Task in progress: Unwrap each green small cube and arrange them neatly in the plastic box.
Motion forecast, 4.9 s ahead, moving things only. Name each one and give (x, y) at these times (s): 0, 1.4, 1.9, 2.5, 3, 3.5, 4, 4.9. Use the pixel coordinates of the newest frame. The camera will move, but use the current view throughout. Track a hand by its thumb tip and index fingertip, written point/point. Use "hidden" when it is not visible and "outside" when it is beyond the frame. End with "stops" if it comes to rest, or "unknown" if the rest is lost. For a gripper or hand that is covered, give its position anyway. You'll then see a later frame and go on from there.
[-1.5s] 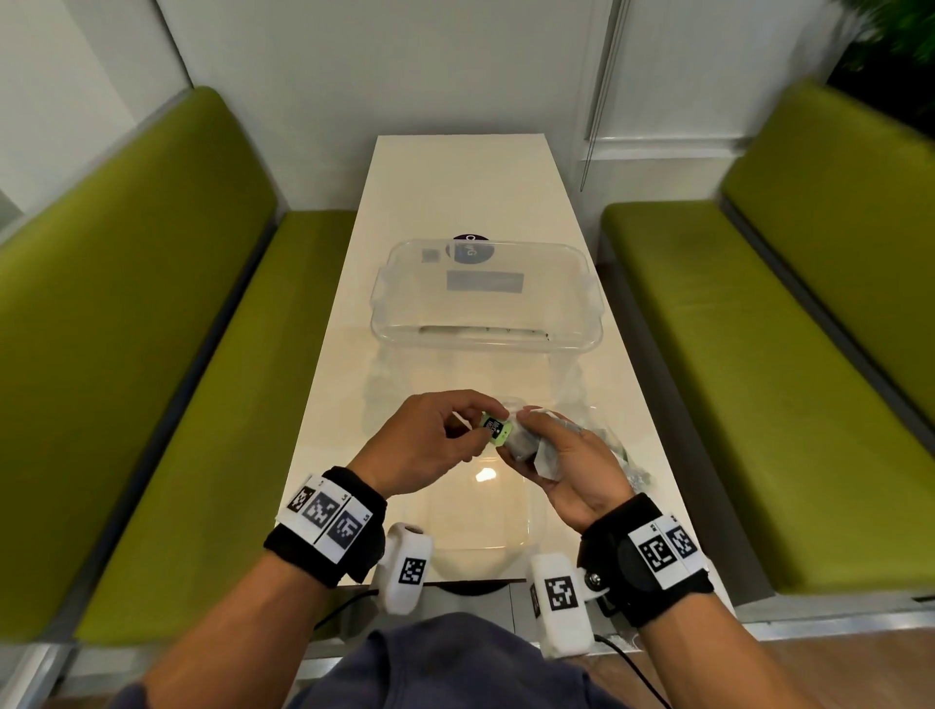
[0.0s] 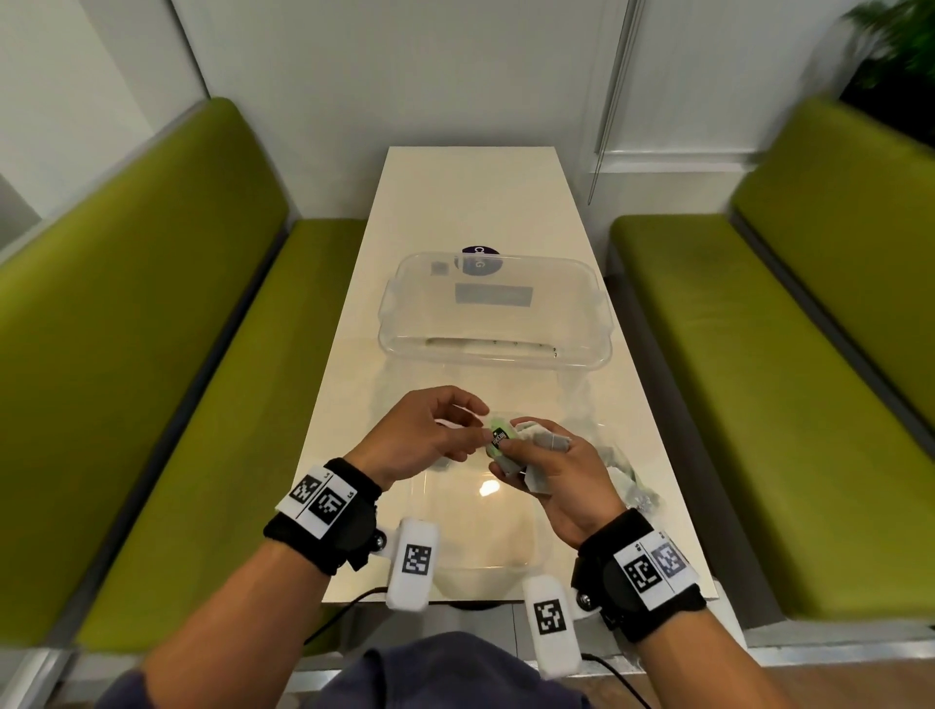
green-tagged small packet: (500, 437) (440, 455) (435, 467) (435, 467) (435, 467) (435, 467) (435, 467) hidden
green-tagged small packet: hidden hidden hidden hidden (523, 456) (493, 454) (446, 448) (436, 470)
bunch of small packets: (538, 452) (563, 484) (548, 475) (531, 472) (539, 497) (539, 512) (543, 510) (544, 498)
left hand: (486, 435)/(486, 419) (426, 430)/(435, 430) (456, 413)/(459, 408) (517, 500)/(526, 479) (500, 443)/(507, 440) (475, 435)/(485, 432) (443, 426)/(449, 430) (436, 432)/(449, 432)
right hand: (502, 444)/(502, 434) (544, 444)/(538, 453) (565, 435)/(519, 456) (547, 451)/(498, 453) (545, 441)/(511, 468) (510, 454)/(502, 463) (527, 454)/(511, 481) (547, 447)/(521, 483)

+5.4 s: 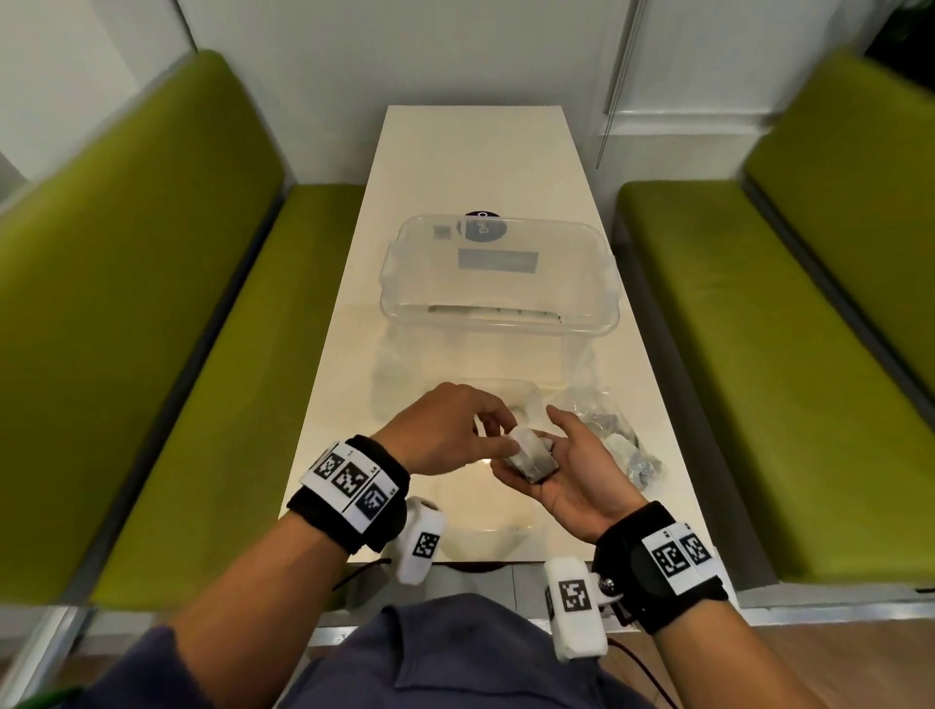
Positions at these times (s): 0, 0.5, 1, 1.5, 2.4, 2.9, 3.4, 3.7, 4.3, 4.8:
green-tagged small packet: hidden (514, 472) (488, 444) (454, 430) (439, 445) stops
green-tagged small packet: hidden (555, 462) (528, 487) (525, 469) (523, 462) (521, 440) (504, 437) (500, 447) (485, 443) (441, 453)
left hand: (519, 442)/(516, 430) (496, 443)/(512, 444) (479, 434)/(491, 413) (450, 417)/(448, 413) (435, 429)/(438, 420) (496, 416)/(487, 453) (485, 433)/(486, 433) (484, 434)/(495, 429) (470, 428)/(478, 422) (439, 436)/(446, 435)
right hand: (547, 409)/(502, 435) (546, 429)/(539, 440) (491, 451)/(490, 462) (514, 421)/(503, 451) (529, 462)/(507, 451) (519, 455)/(503, 428) (507, 464)/(504, 424) (505, 444)/(501, 443) (490, 443)/(490, 435) (530, 457)/(535, 440)

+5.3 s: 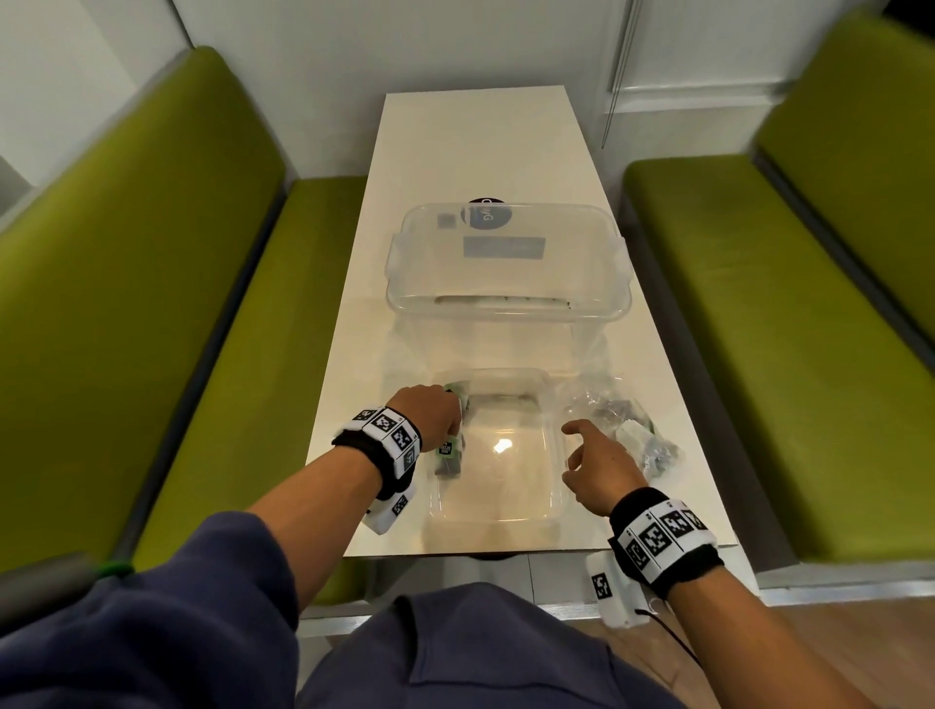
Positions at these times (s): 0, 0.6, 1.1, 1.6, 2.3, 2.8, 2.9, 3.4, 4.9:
clear plastic bag of packets: (628, 433) (616, 432) (626, 424) (644, 429) (615, 452) (596, 446) (601, 443) (637, 435) hidden
bunch of green-tagged packets: hidden hidden hidden hidden hidden hidden (552, 428) (532, 406) (516, 407)
left hand: (440, 430)/(452, 437) (472, 403)/(475, 395) (581, 439)/(589, 431) (595, 406)/(604, 397) (581, 464)/(581, 420) (562, 463)/(567, 430) (555, 448)/(557, 416) (531, 418)/(529, 392) (471, 421)/(498, 367)
right hand: (573, 473)/(565, 429) (622, 445)/(639, 415) (604, 463)/(655, 406) (631, 473)/(646, 413) (604, 483)/(619, 407) (596, 477)/(607, 409) (601, 475)/(614, 409) (626, 482)/(644, 426) (547, 379)/(511, 377)

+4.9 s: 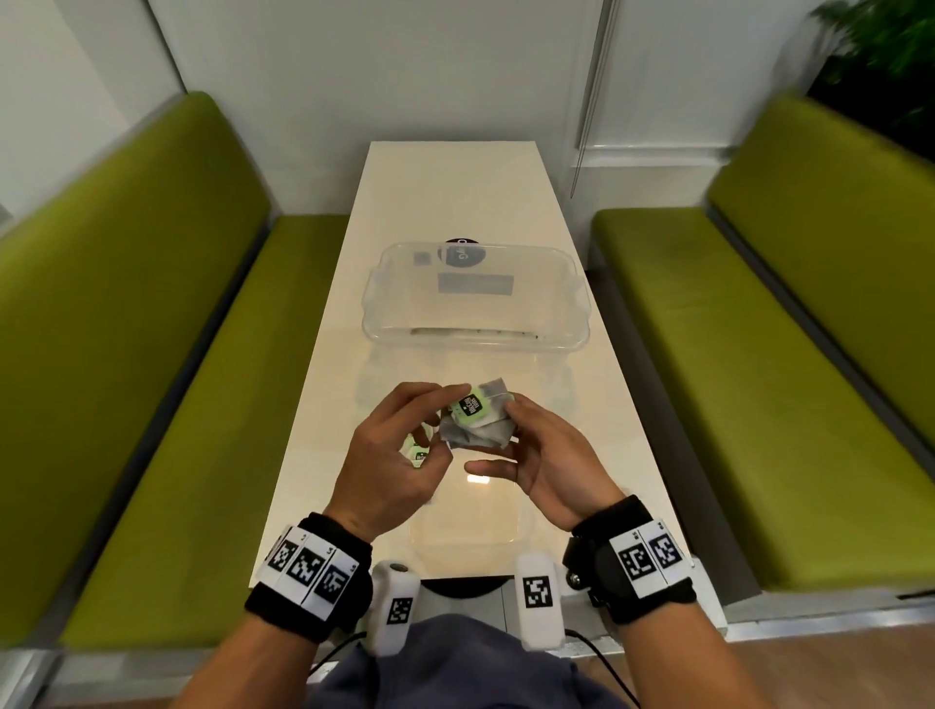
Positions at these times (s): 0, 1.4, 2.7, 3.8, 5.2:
bunch of green-tagged packets: (479, 427) (546, 443) (513, 450) (539, 456) (539, 506)
green-tagged small packet: (476, 403) (423, 489) stops
green-tagged small packet: hidden hidden hidden (498, 416) (485, 451)
left hand: (437, 440)/(462, 390) (421, 486)/(425, 474) (491, 434)/(489, 433) (476, 420)/(481, 414) (481, 438)/(493, 434)
right hand: (507, 402)/(475, 400) (551, 437)/(546, 421) (516, 467)/(515, 434) (554, 444)/(545, 435) (493, 459)/(498, 461)

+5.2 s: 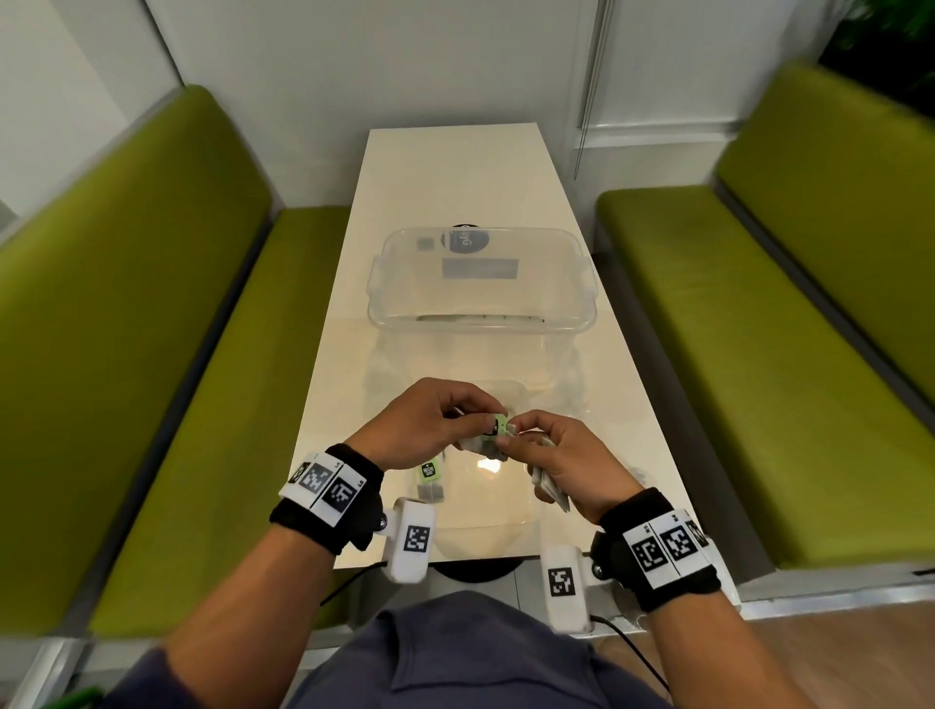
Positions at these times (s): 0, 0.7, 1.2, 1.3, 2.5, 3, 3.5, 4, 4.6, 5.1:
bunch of green-tagged packets: (549, 485) (546, 477) (550, 475) (548, 475) (550, 447) (551, 464) (550, 466) (552, 472) (547, 476) (552, 489)
green-tagged small packet: (494, 433) (499, 408) (501, 405) (501, 404) (491, 418) (491, 424) (489, 416) (491, 403) (487, 418) (472, 416)
left hand: (490, 419)/(502, 415) (478, 416)/(477, 411) (479, 398)/(480, 403) (481, 398)/(481, 403) (477, 402)/(485, 394) (482, 406)/(494, 399) (483, 401)/(491, 392) (481, 386)/(480, 381) (496, 393)/(512, 383) (474, 393)/(486, 386)
right hand: (502, 440)/(507, 442) (507, 429)/(516, 427) (507, 425)/(505, 401) (509, 421)/(504, 396) (524, 405)/(519, 410) (523, 405)/(516, 415) (514, 402)/(499, 414) (497, 423)/(496, 421) (499, 415)/(492, 414) (492, 449)/(495, 423)

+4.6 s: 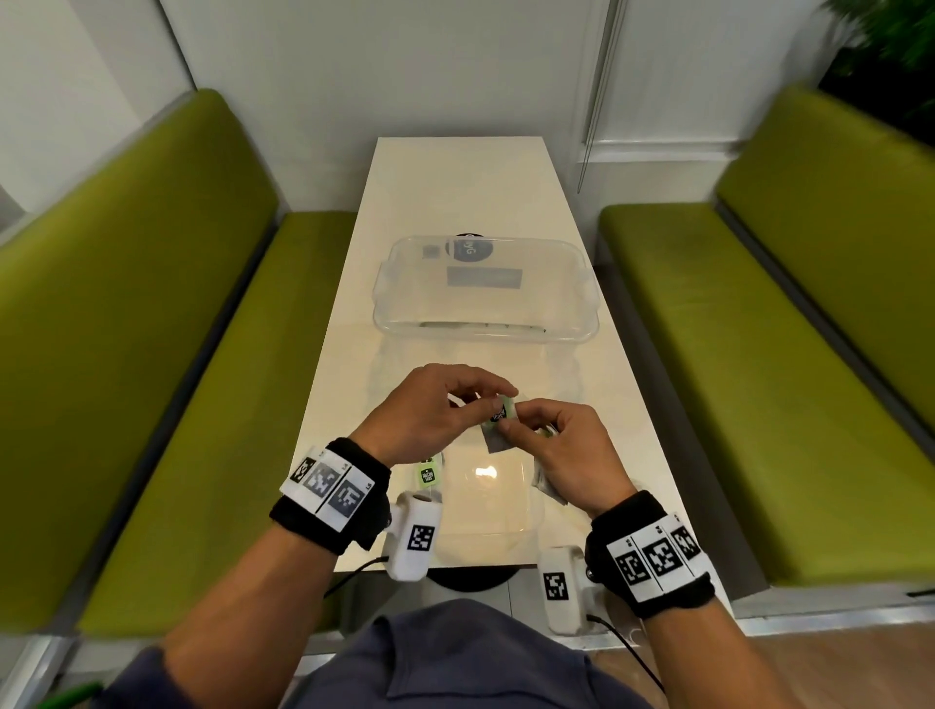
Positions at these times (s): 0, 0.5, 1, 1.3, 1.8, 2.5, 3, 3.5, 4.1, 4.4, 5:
bunch of green-tagged packets: (548, 484) (553, 497) (583, 506) (584, 503) (572, 496) (537, 458) (563, 470) (552, 465) (537, 430) (538, 427) (566, 420)
green-tagged small packet: (500, 422) (484, 420) (443, 483) (437, 499) stops
green-tagged small packet: hidden hidden hidden hidden hidden (519, 448) (513, 436) (495, 418) (501, 421) (503, 426) (466, 400)
left hand: (500, 400)/(515, 391) (478, 400)/(490, 393) (440, 472)/(447, 468) (431, 489)/(439, 487) (424, 471)/(435, 464) (529, 464)/(511, 442) (506, 442)/(492, 431) (487, 429)/(486, 411) (486, 396)/(490, 400) (501, 404)/(504, 404) (458, 389)/(461, 386)
right hand: (502, 422)/(495, 421) (494, 455)/(497, 430) (531, 455)/(533, 444) (536, 451)/(535, 441) (540, 429)/(531, 450) (545, 403)/(521, 426) (545, 420)/(531, 415) (531, 416)/(523, 429) (502, 427)/(500, 430) (506, 429)/(509, 432) (537, 404)/(536, 411)

